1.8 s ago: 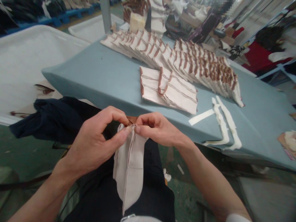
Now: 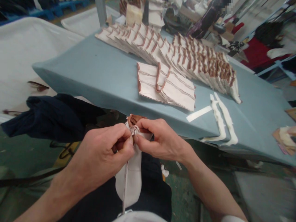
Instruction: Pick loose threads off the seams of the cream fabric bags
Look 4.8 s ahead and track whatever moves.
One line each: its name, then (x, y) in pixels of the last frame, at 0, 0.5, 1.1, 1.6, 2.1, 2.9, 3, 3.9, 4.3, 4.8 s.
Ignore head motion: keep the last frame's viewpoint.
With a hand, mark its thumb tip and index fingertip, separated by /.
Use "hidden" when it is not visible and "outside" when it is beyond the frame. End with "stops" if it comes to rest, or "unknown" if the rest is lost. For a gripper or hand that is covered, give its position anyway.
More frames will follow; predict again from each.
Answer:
cream fabric bag with brown trim: (129, 170) (127, 168) (128, 170) (127, 164) (126, 166) (127, 166) (128, 166) (128, 164) stops
left hand: (126, 137)/(125, 148) (131, 138)/(123, 148) (128, 138)/(127, 144) (123, 131)/(121, 142) (122, 135)/(122, 146) (125, 134)/(125, 140) (125, 134)/(122, 141) (126, 135)/(125, 145) (127, 135)/(127, 145) (127, 133)/(125, 139)
right hand: (135, 137)/(144, 140) (133, 137)/(142, 141) (135, 137)/(143, 142) (131, 127)/(132, 128) (130, 131)/(126, 136) (135, 132)/(132, 136) stops

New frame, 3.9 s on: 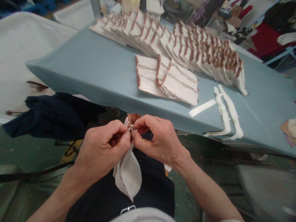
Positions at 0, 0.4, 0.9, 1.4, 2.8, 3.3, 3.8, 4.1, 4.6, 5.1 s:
cream fabric bag with brown trim: (128, 164) (128, 164) (127, 162) (125, 159) (123, 162) (122, 162) (120, 164) (116, 165) (106, 158) (125, 148)
left hand: (126, 133)/(125, 144) (127, 133)/(127, 144) (126, 131)/(125, 137) (125, 128)/(120, 138) (127, 131)/(125, 139) (125, 133)/(121, 146) (123, 144)/(129, 142) (120, 140)/(119, 148) (116, 134)/(115, 145) (113, 111)/(118, 119)
right hand: (135, 130)/(134, 135) (134, 131)/(132, 136) (133, 131)/(133, 135) (128, 129)/(131, 132) (130, 132)/(132, 134) (130, 135)/(131, 139) (133, 146)/(130, 156) (130, 143)/(128, 149) (120, 133)/(123, 134) (117, 106)/(123, 104)

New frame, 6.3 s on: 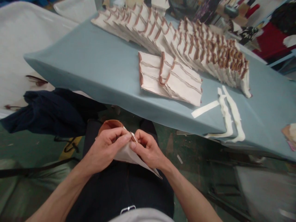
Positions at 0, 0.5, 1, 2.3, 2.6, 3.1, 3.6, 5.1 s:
cream fabric bag with brown trim: (128, 153) (130, 155) (140, 154) (135, 156) (136, 155) (138, 158) (137, 158) (124, 136)
left hand: (135, 137)/(132, 146) (127, 122)/(131, 144) (138, 139)/(140, 141) (136, 141)/(133, 147) (135, 141)/(134, 147) (133, 147)/(136, 151) (135, 148)/(138, 155) unknown
right hand: (124, 147)/(137, 146) (132, 148)/(141, 149) (143, 141)/(147, 148) (140, 144)/(146, 153) (136, 144)/(147, 153) (133, 147)/(146, 154) (133, 149)/(148, 155) (135, 145)/(141, 144)

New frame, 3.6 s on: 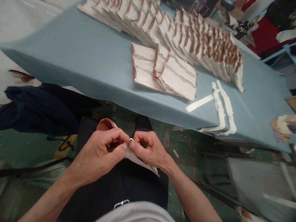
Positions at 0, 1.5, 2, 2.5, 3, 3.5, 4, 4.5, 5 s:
cream fabric bag with brown trim: (131, 154) (117, 132) (126, 131) (134, 130) (142, 129) (145, 130) (158, 134) stops
white tape strip: (199, 103) (199, 103) (199, 103) (199, 103) (199, 100) (200, 100) (198, 100) (203, 98) (209, 94)
right hand: (124, 145)/(140, 151) (126, 140)/(133, 139) (188, 114)/(186, 118) (181, 111)/(184, 105) (186, 110)/(189, 106) (198, 104)/(193, 112) (197, 102)/(189, 111) (237, 86)/(232, 89) (267, 71)/(265, 75)

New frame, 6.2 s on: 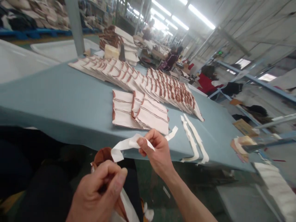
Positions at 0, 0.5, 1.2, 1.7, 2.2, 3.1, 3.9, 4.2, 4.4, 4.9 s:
cream fabric bag with brown trim: (111, 185) (108, 202) (90, 193) (75, 158) (83, 157) (108, 196) (93, 211) (94, 213) (96, 214) (96, 218)
white tape strip: (129, 144) (120, 169) (140, 131) (138, 108) (178, 98) (100, 161) (96, 182) (70, 177) (83, 187) (79, 198)
wavy white tape strip: hidden hidden (110, 142) (107, 113) (104, 114) (101, 118) stops
left hand: (124, 169)/(120, 187) (120, 160)/(119, 180) (100, 148)/(88, 166) (97, 115)/(93, 122) (101, 115)/(91, 114) (99, 167)/(112, 151) (82, 178)/(92, 176) (85, 177)/(95, 176) (97, 189)/(98, 205) (97, 197)/outside
right hand: (137, 137)/(145, 146) (123, 163)/(123, 175) (155, 121)/(158, 131) (168, 98)/(171, 103) (179, 89)/(182, 96) (113, 150)/(120, 150) (124, 175)/(128, 172) (133, 165)/(136, 158) (97, 190)/(97, 184) (78, 194)/(77, 201)

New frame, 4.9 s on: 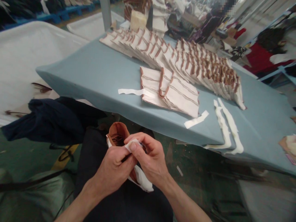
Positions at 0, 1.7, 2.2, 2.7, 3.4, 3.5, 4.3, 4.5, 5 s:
cream fabric bag with brown trim: (132, 166) hidden (118, 157) (124, 159) (127, 160) (127, 159) (128, 155) stops
white tape strip: (132, 145) (138, 175) (137, 173) (135, 155) (138, 148) (138, 148) (139, 148) stops
right hand: (128, 143)/(127, 148) (161, 139)/(140, 154) (145, 157)/(147, 162) (131, 153)/(138, 160) (128, 145)/(136, 149) (128, 145)/(136, 149) (128, 145)/(136, 151) (129, 145)/(138, 151) (131, 143)/(136, 149)

